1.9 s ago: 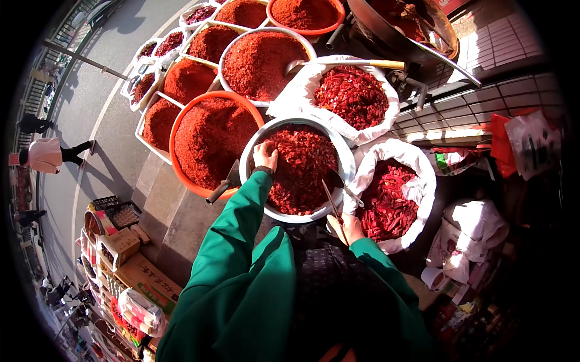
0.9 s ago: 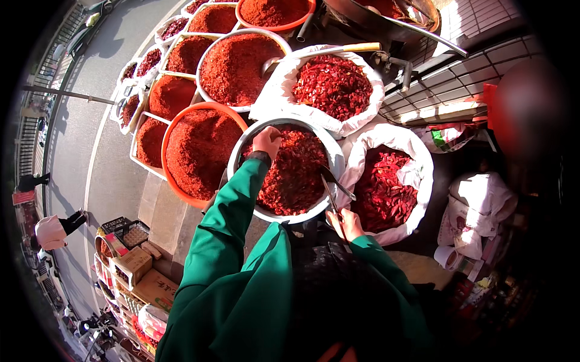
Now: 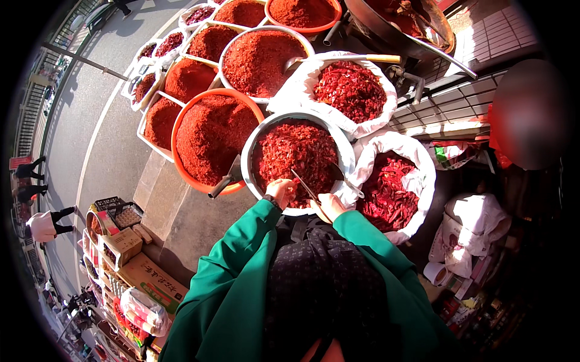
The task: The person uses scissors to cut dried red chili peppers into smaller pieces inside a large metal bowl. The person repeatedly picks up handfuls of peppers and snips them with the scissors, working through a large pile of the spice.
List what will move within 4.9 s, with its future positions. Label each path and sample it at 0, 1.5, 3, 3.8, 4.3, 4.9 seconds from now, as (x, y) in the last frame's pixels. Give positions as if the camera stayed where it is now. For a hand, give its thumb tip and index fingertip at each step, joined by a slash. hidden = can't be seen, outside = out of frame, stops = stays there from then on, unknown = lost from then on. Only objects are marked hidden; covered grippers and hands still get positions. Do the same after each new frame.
metal scissors: (311, 192) (329, 193) (345, 203) (348, 204) (355, 209) (350, 210)
left hand: (292, 182)/(290, 182) (292, 161)/(280, 150) (299, 197)/(299, 191) (311, 209)/(321, 202) (302, 206)/(303, 203) (293, 173)/(299, 163)
right hand: (310, 202)/(320, 204) (325, 199)/(330, 204) (339, 209)/(344, 216) (341, 212)/(346, 219) (350, 218)/(353, 224) (342, 211)/(346, 219)

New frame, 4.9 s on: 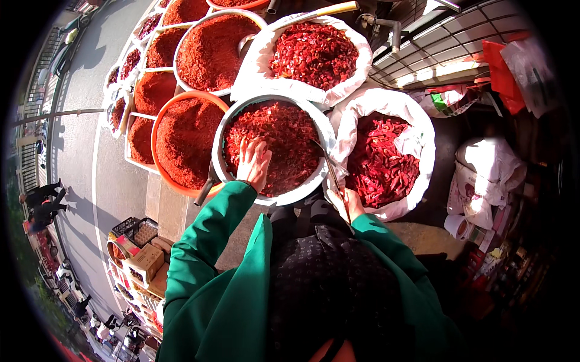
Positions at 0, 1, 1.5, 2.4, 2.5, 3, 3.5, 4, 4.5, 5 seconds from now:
metal scissors: (339, 189) (333, 179) (329, 183) (325, 181) (322, 179) (293, 182) hidden hidden hidden (308, 169)
left hand: (266, 164)/(269, 152) (268, 153)/(271, 145) (272, 193)/(250, 173) (245, 154)/(240, 148) (240, 152)/(238, 149) (259, 171)/(260, 172) (284, 168)/(284, 166) (284, 162)/(284, 159) (286, 161)/(286, 157) (283, 190)/(278, 186)
right hand: (330, 193)/(337, 200) (328, 190)/(336, 197) (324, 196)/(333, 201) (323, 197)/(332, 202) (321, 196)/(330, 200) (298, 192)/(309, 187) unknown

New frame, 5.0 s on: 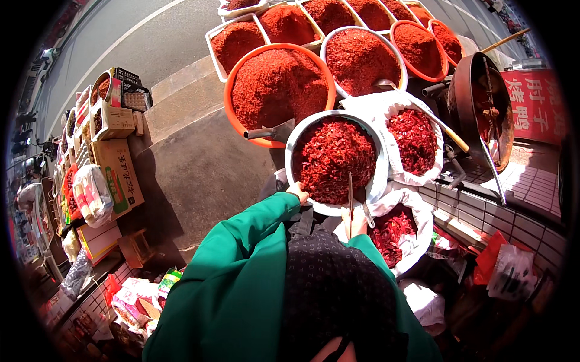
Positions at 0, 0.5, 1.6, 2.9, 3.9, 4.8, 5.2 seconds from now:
metal scissors: (351, 201) (353, 213) (335, 206) (343, 207) (340, 205) (331, 202) (330, 202)
handful of dried red chili peppers: hidden hidden (323, 188) hidden (312, 158) (325, 190) (323, 190)
left hand: (307, 193)/(303, 186) (303, 165)/(302, 163) (323, 187)/(323, 188) (315, 156)/(312, 157) (315, 155)/(312, 156) (323, 190)/(323, 190) (323, 190)/(322, 190)
right hand: (343, 210)/(347, 216) (345, 220)/(348, 230) (332, 213)/(336, 215) (339, 213)/(343, 219) (336, 214)/(341, 220) (331, 212)/(337, 217) (331, 213)/(334, 217)

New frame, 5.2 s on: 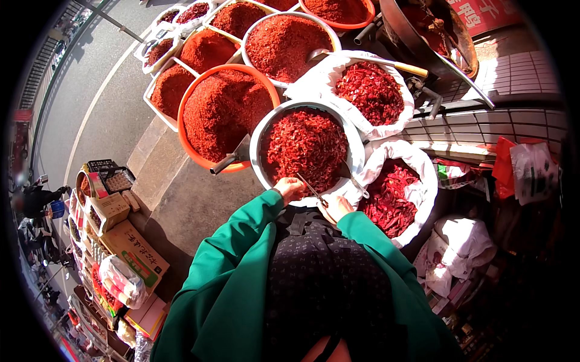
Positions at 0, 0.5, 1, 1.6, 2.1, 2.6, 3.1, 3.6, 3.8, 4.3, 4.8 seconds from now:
metal scissors: (315, 193) (326, 190) (331, 195) (335, 194) (331, 193) (329, 194) (327, 193) (318, 193) (317, 192) (318, 190) (324, 192)
handful of dried red chili peppers: (304, 185) hidden hidden hidden hidden hidden (279, 169) (302, 178) (305, 182) hidden hidden
left hand: (303, 185)/(303, 186) (272, 167)/(264, 145) (284, 161)/(275, 144) (294, 189)/(278, 183) (293, 174)/(285, 168) (279, 164)/(278, 164) (278, 162)/(274, 161) (298, 176)/(296, 175) (302, 183)/(302, 181) (290, 171)/(283, 168) (279, 157)/(278, 158)
right hand: (320, 203)/(327, 204) (327, 202)/(333, 205) (329, 207)/(335, 209) (332, 208)/(338, 210) (329, 206)/(333, 208) (328, 206)/(333, 207) (326, 207)/(332, 210) (322, 203)/(330, 203) (319, 201)/(328, 202) (322, 202)/(329, 204) (325, 203)/(333, 206)

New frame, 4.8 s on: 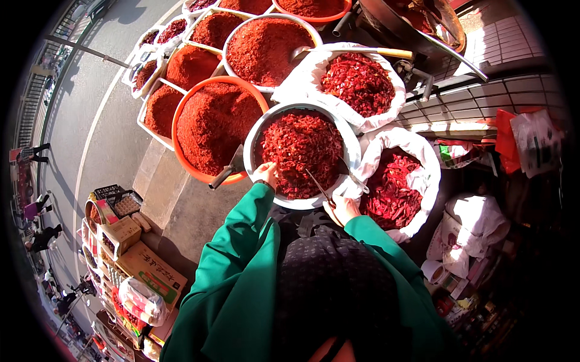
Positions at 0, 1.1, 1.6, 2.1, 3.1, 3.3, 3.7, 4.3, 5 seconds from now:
metal scissors: (324, 192) (333, 193) (333, 201) (341, 204) (335, 202) (335, 204) (332, 201) (329, 195) (309, 191)
handful of dried red chili peppers: hidden hidden hidden hidden hidden hidden hidden (283, 150) (295, 177)
left hand: (274, 162)/(273, 164) (273, 145)/(259, 137) (295, 163)/(291, 148) (295, 128)/(291, 114) (265, 143)/(265, 133) (264, 141)/(262, 139) (269, 146)/(266, 143) (282, 149)/(281, 151) (293, 181)/(293, 182)
right hand: (326, 203)/(334, 205) (332, 205)/(339, 208) (333, 213)/(339, 215) (340, 215)/(347, 218) (333, 214)/(339, 217) (333, 215)/(339, 218) (331, 213)/(337, 216) (328, 209)/(335, 210) (312, 204)/(318, 202)

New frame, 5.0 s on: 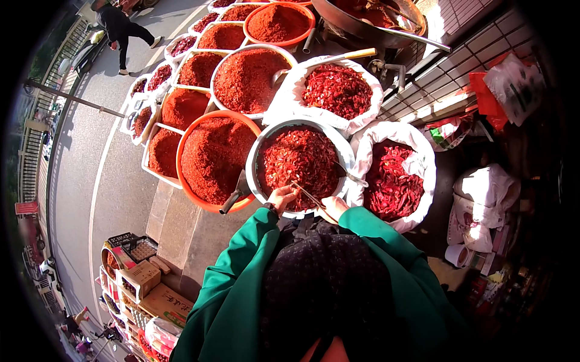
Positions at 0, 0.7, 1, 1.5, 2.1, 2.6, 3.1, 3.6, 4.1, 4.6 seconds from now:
left hand: (297, 192)/(297, 193) (298, 195)/(298, 197) (293, 189)/(283, 183) (293, 183)/(293, 184) (298, 185)/(298, 183) (298, 188)/(297, 187) stops

